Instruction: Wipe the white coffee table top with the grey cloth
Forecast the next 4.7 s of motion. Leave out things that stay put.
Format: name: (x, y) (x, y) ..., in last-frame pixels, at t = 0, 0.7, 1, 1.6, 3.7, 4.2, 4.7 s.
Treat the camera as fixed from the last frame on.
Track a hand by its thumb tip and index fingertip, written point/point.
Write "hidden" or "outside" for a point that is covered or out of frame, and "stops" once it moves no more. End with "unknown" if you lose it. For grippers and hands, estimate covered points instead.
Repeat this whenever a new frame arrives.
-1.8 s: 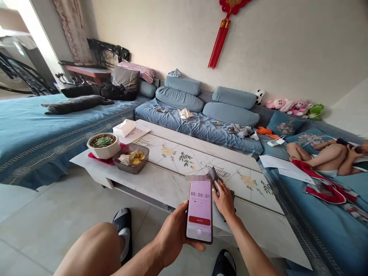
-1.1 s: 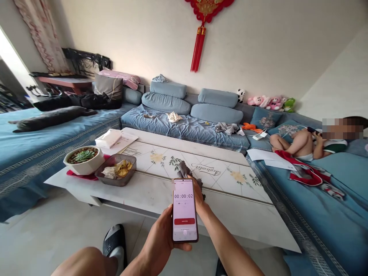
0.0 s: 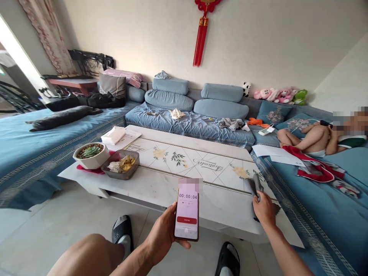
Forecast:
grey cloth: (256, 189) (199, 173) (196, 178) (261, 192) (213, 174) (219, 179) (226, 184)
smartphone: (187, 210) (178, 229) (184, 227) (179, 231) hidden hidden (128, 201)
left hand: (179, 203)/(190, 204) (172, 222)/(182, 220) (176, 218)/(188, 219) (171, 219)/(185, 219) unknown
right hand: (254, 195)/(253, 190) (198, 185)/(195, 178) (201, 191)/(193, 185) (258, 204)/(254, 197) (211, 182)/(211, 177) unknown

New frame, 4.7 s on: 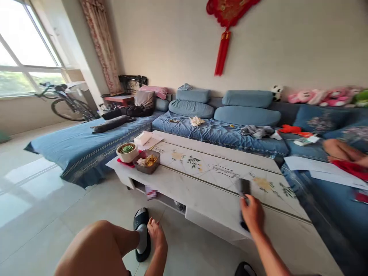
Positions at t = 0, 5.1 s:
grey cloth: (244, 193) (255, 184)
right hand: (243, 198)/(243, 196) (250, 192)/(246, 189)

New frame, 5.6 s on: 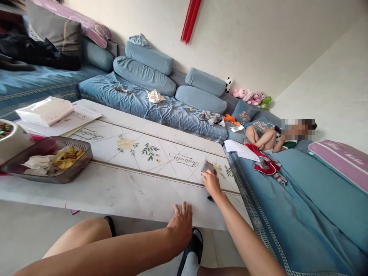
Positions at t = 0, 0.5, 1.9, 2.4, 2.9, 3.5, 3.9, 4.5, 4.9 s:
grey cloth: (208, 170) (207, 177) (204, 153) (207, 152) (213, 153) (207, 162) (234, 187) (232, 168) (246, 197)
left hand: (190, 231)/(193, 216) (191, 233)/(191, 218) (191, 232)/(192, 213) (190, 224)/(191, 212) (189, 224)/(192, 213) (194, 238)/(193, 214) stops
right hand: (204, 178)/(200, 175) (204, 182)/(200, 179) (203, 162)/(201, 158) (204, 160)/(202, 158) (207, 159)/(205, 157) (204, 172)/(202, 168) (231, 198)/(228, 193) (229, 172)/(229, 170) (242, 202)/(239, 200)

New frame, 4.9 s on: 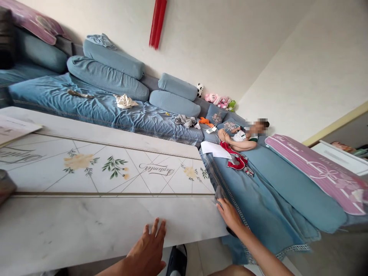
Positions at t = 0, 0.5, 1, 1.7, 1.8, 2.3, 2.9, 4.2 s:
grey cloth: (220, 196) (214, 184) (210, 174) (171, 187) (187, 185) (173, 194) (168, 201) (149, 223)
left hand: (168, 262)/(167, 231) (167, 262)/(167, 231) (168, 262)/(167, 231) (161, 264)/(165, 230) (162, 266)/(163, 230) (156, 274)/(162, 231) (135, 249)/(142, 220) (145, 246)/(155, 229)
right hand: (218, 202)/(215, 200) (213, 188)/(211, 188) (206, 181)/(206, 180) (171, 202)/(168, 198) (183, 198)/(182, 194) (169, 209)/(166, 202) (156, 218)/(153, 210) (182, 218)/(176, 210)

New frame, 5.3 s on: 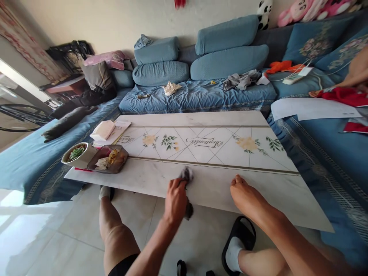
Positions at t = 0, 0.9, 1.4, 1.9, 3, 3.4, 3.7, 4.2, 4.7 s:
grey cloth: (186, 181) (194, 185) (200, 192) (187, 174) (174, 163) (181, 169) (188, 175) (192, 180) (190, 181)
left hand: (182, 191)/(191, 184) (188, 191)/(198, 188) (191, 198)/(201, 196) (176, 165)/(173, 156) (181, 169)/(181, 168) (182, 177)/(183, 176) (195, 185)/(193, 184) (189, 190)/(193, 191) (189, 193)/(191, 194)

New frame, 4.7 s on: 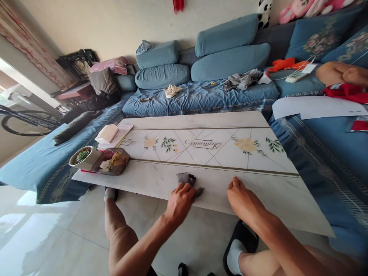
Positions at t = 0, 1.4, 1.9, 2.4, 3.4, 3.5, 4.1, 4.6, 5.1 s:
grey cloth: (189, 183) (201, 190) (198, 188) (189, 186) (186, 182) (178, 182) (183, 184) (189, 183) (188, 183)
left hand: (187, 195)/(190, 196) (203, 205)/(203, 207) (199, 204)/(197, 206) (191, 201)/(190, 204) (190, 199)/(189, 201) (182, 197)/(181, 199) (188, 198)/(187, 202) (196, 202)/(196, 201) (196, 201)/(196, 201)
right hand: (239, 197)/(230, 183) (239, 195)/(231, 183) (239, 196)/(231, 182) (239, 196)/(231, 183) (242, 196)/(230, 184) (242, 196)/(231, 184) (242, 195)/(231, 184) (242, 194)/(235, 193) (244, 195)/(235, 194)

